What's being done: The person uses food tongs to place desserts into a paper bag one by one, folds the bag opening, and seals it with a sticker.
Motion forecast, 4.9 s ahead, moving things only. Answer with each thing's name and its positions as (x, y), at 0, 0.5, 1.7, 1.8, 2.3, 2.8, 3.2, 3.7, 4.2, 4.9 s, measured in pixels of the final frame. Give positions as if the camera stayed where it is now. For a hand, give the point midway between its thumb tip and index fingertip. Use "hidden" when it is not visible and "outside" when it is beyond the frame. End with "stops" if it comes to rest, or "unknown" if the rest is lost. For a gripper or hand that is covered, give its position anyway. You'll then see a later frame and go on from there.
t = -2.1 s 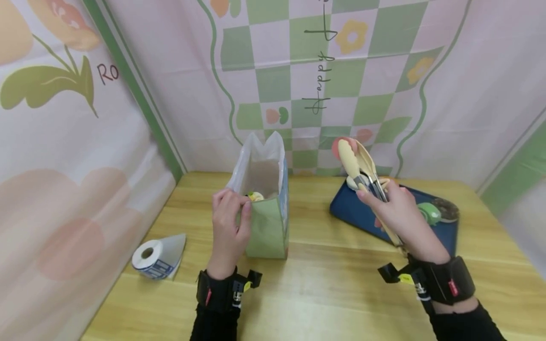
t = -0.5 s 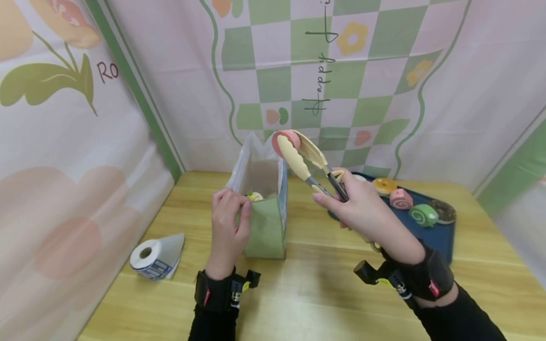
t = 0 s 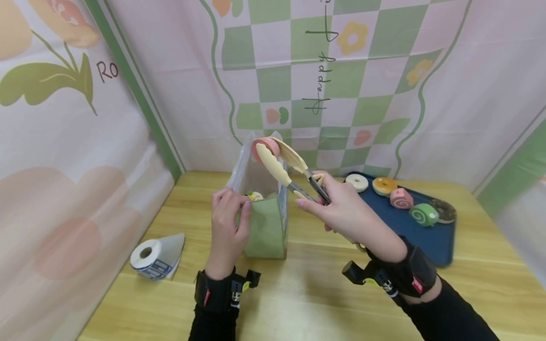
cream and steel food tongs: (305, 186) (310, 188) (387, 203) (393, 204) (421, 209) (436, 216) (446, 221) (447, 228) (445, 231) (441, 233)
round coral-pink dessert: (265, 150) (267, 196) hidden hidden hidden hidden hidden hidden hidden hidden
right hand: (310, 193) (318, 197) (390, 205) (396, 203) (423, 220) (439, 222) (447, 229) (455, 232) (458, 235) (455, 239)

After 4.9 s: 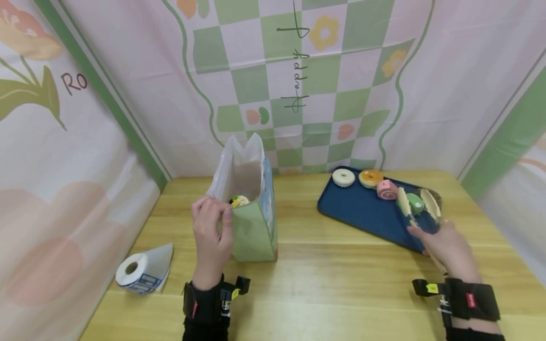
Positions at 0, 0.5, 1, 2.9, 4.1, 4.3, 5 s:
cream and steel food tongs: (427, 223) (426, 223) (428, 220) (423, 212) (397, 194) (392, 188) (364, 176)
green swirl cake roll: (411, 203) (412, 203) (413, 199) (403, 186) (368, 160) (361, 156) (326, 143)
right hand: (440, 227) (440, 228) (440, 227) (429, 215) (400, 197) (396, 194) (368, 176)

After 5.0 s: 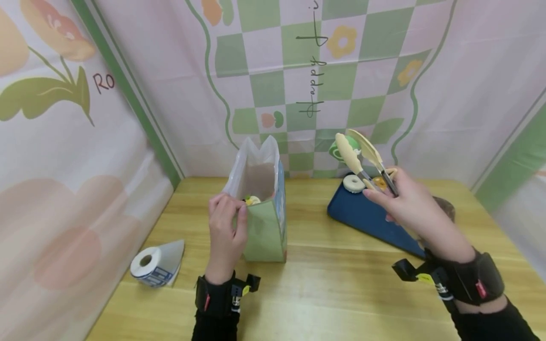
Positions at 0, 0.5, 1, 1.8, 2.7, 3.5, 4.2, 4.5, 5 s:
cream and steel food tongs: (378, 181) (357, 175) (330, 178) (299, 187) (333, 191) (384, 198) (425, 209) (435, 210) (454, 213)
green swirl cake roll: (345, 148) (321, 141) (293, 145) (262, 157) hidden hidden hidden hidden hidden
right hand: (382, 181) (360, 172) (333, 177) (302, 190) (337, 192) (389, 205) (428, 215) (436, 215) (454, 221)

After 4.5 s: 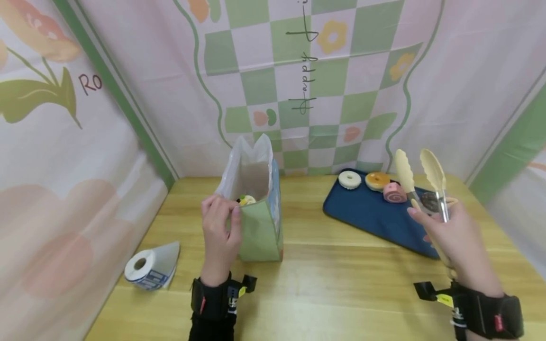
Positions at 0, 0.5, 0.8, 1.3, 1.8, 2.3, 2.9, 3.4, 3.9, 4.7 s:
cream and steel food tongs: (429, 206) (448, 208) (452, 211) (451, 216) (451, 220) (448, 222) (444, 225) (443, 225) (443, 223) (447, 218)
right hand: (430, 211) (448, 216) (450, 215) unknown

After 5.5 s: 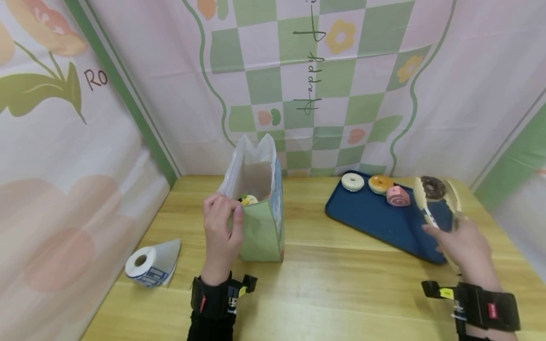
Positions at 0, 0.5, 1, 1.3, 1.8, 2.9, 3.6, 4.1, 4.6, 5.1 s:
cream and steel food tongs: (443, 219) (433, 216) (423, 213) (420, 212) (413, 205) (369, 184) (340, 180) (316, 182) (300, 188) (290, 193)
chocolate sprinkle donut: (433, 188) (418, 183) (409, 179) (404, 177) (392, 165) (342, 143) (307, 141) (280, 144) (260, 154) (249, 161)
right hand: (455, 221) (439, 221) (428, 219) (426, 219) (417, 210) (376, 187) (346, 181) (321, 184) (304, 191) (294, 200)

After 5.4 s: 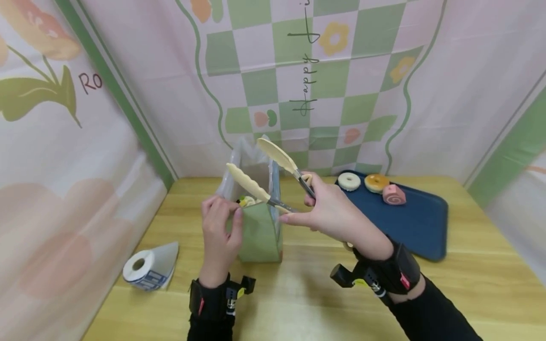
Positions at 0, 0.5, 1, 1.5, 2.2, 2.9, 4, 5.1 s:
cream and steel food tongs: (293, 195) (331, 195) (360, 198) (378, 204) (395, 202) (405, 201) (408, 207) (403, 215)
chocolate sprinkle donut: (250, 176) (256, 201) stops
right hand: (299, 201) (337, 197) (368, 207) (381, 202) (399, 205) (414, 203) (420, 212) (414, 221)

